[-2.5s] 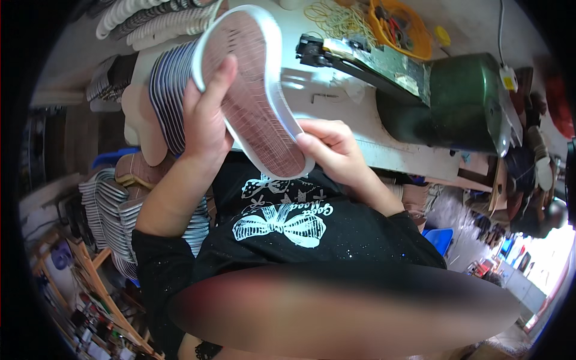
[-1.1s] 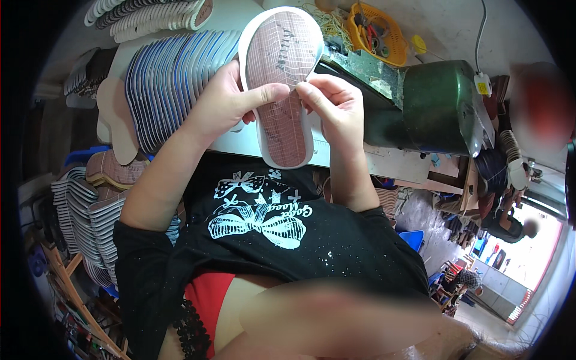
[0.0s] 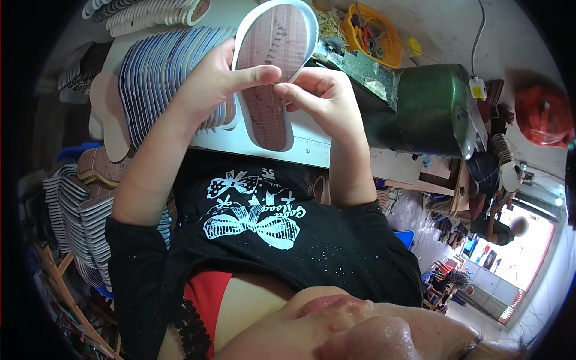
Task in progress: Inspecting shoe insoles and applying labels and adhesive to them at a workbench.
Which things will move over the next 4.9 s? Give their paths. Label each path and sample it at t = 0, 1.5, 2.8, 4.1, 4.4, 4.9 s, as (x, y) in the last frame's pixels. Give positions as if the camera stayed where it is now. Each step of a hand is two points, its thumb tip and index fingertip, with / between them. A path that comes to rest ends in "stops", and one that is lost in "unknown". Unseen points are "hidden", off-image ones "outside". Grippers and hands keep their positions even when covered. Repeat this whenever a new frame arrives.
pink insole with white edging: (270, 76) (286, 82) (309, 58) (289, 43) (282, 39) (270, 40)
left hand: (277, 75)/(272, 48) (281, 29)/(276, 44) (304, 21)/(293, 25) (298, 43)/(283, 33) (297, 43)/(279, 37) (297, 42)/(277, 40)
right hand: (280, 91)/(284, 96) (303, 60)/(300, 74) (318, 85)/(302, 85) (316, 56)/(290, 58) (319, 54)/(291, 57) (322, 51)/(292, 56)

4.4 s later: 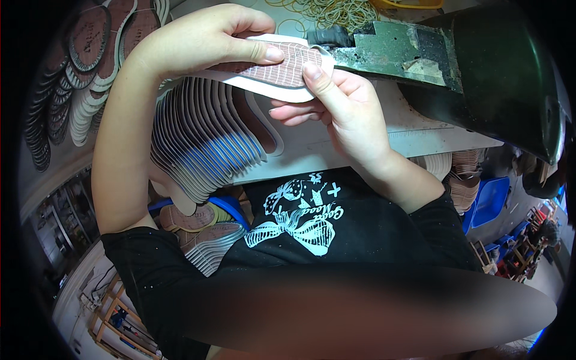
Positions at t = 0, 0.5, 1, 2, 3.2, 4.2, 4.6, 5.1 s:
pink insole with white edging: (256, 68) (243, 81) (240, 115) (265, 161) (269, 220) (275, 221) (268, 186) (256, 75)
left hand: (279, 59)/(257, 60) (278, 60)/(258, 66) (292, 69)/(280, 82) (266, 164)/(267, 109) (277, 202)/(282, 162) (289, 204)/(291, 174) (283, 179)/(267, 156) (272, 61)/(244, 55)
right hand: (313, 64)/(283, 82) (316, 56)/(283, 80) (311, 66)/(288, 75) (310, 130)/(314, 120) (320, 168)/(315, 159) (323, 183)/(314, 171) (323, 159)/(308, 140) (296, 71)/(252, 80)

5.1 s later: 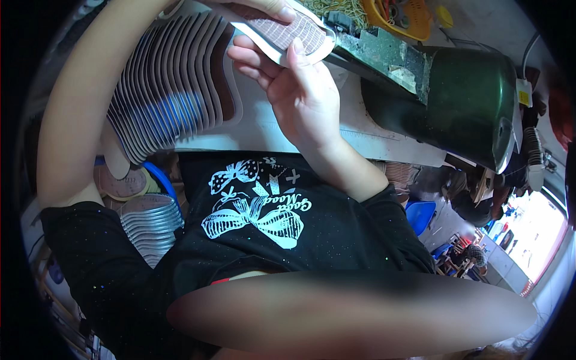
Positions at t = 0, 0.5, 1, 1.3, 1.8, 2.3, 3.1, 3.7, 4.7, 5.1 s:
pink insole with white edging: (270, 25) (284, 13) (245, 44) (234, 64) (298, 98) (299, 59) (302, 28) (299, 16) (257, 81) (300, 95)
left hand: (293, 19)/(265, 7) (313, 15)/(283, 9) (305, 25)/(272, 30) (313, 23)/(285, 40) (324, 18)/(293, 54) outside/(292, 1) (313, 13)/outside (300, 12)/(295, 8) (289, 24)/(263, 38) (300, 37)/(256, 61)
right hand: (311, 35)/(262, 29) (323, 32)/(268, 32) (326, 36)/(289, 32) (327, 34)/(297, 34) (334, 49)/(310, 51) (307, 64)/(293, 59) (291, 61)/(273, 60) (322, 47)/(285, 42) (322, 41)/(294, 49) (290, 87)/(283, 75)

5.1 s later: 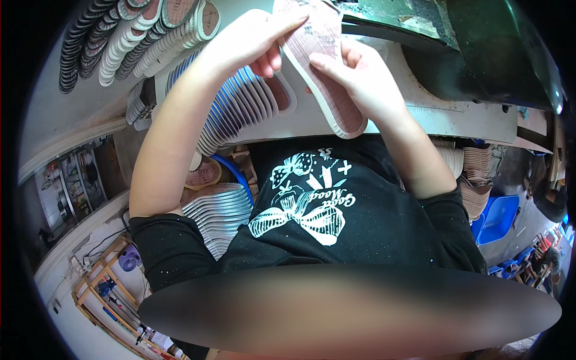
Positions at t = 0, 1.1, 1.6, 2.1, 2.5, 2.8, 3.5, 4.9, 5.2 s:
pink insole with white edging: (324, 67) (312, 105) (310, 75) stops
pink insole with white edging and blue rim: (281, 90) (281, 90) (261, 49) (275, 69) (311, 91) (302, 64) (303, 63) (312, 7) (297, 9)
left hand: (306, 22)/(283, 52) (205, 64)/(211, 73) (269, 78)/(260, 66) (228, 54)/(252, 46) (274, 53)/(294, 31) (290, 59)/(282, 42) (292, 45)/(272, 28) outside outside
right hand: (314, 64)/(310, 58) (346, 135)/(353, 139) (286, 96)/(294, 78) (311, 127)/(315, 121) (306, 62)/(293, 51) (293, 73)/(295, 73) (305, 79)/(310, 92) (323, 20)/(309, 29) (325, 8)/(308, 20)

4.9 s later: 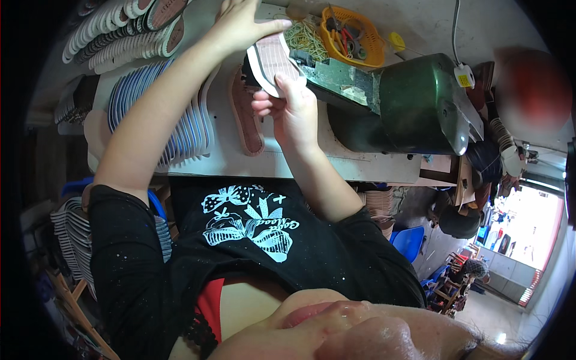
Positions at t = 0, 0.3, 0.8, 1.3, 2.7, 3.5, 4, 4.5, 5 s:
pink insole with white edging and blue rim: (272, 58) (261, 56) (243, 63) (233, 67) (268, 115) (262, 67) (262, 55) (233, 54) (244, 102)
left hand: (283, 20)/outside (281, 50)/(264, 48) (268, 56)/(247, 54) (264, 55)/(242, 57) (274, 54)/(255, 79) (270, 57)/(267, 56) (264, 48)/(267, 36) (247, 50)/(233, 48) (270, 69)/(247, 78)
right hand: (283, 76)/(266, 80) (289, 66)/(268, 71) (293, 62)/(270, 65) (282, 67)/(268, 64) (282, 85)/(272, 83) (262, 90)/(258, 79) (273, 69)/(258, 65) (283, 63)/(264, 58) (272, 71)/(264, 70)

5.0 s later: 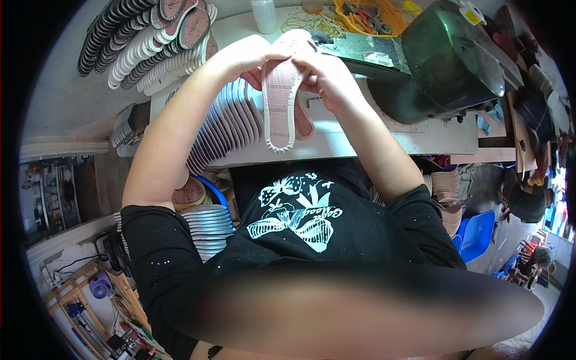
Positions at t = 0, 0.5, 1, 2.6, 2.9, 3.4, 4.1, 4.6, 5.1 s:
pink insole with white edging and blue rim: (283, 88) (300, 77) (299, 60) (267, 101) (259, 107) stops
beige insole with pink underside: hidden hidden (154, 128) (140, 132) (222, 72) (245, 99) (261, 91) (270, 109) (277, 87)
left hand: (295, 54)/(280, 69) (294, 55)/(280, 70) (285, 24)/(282, 38) (130, 125)/(124, 125) (229, 75)/(217, 62) (253, 68)/(263, 59) (277, 73)/(274, 57) (295, 77)/(282, 50) (274, 53)/(270, 51)
right hand: (297, 56)/(293, 58) (304, 64)/(299, 75) (317, 67)/(311, 85) (287, 132)/(289, 117) (252, 128)/(253, 81) (304, 78)/(278, 70) (292, 88)/(293, 87) (300, 106)/(300, 101) (298, 69)/(303, 79)

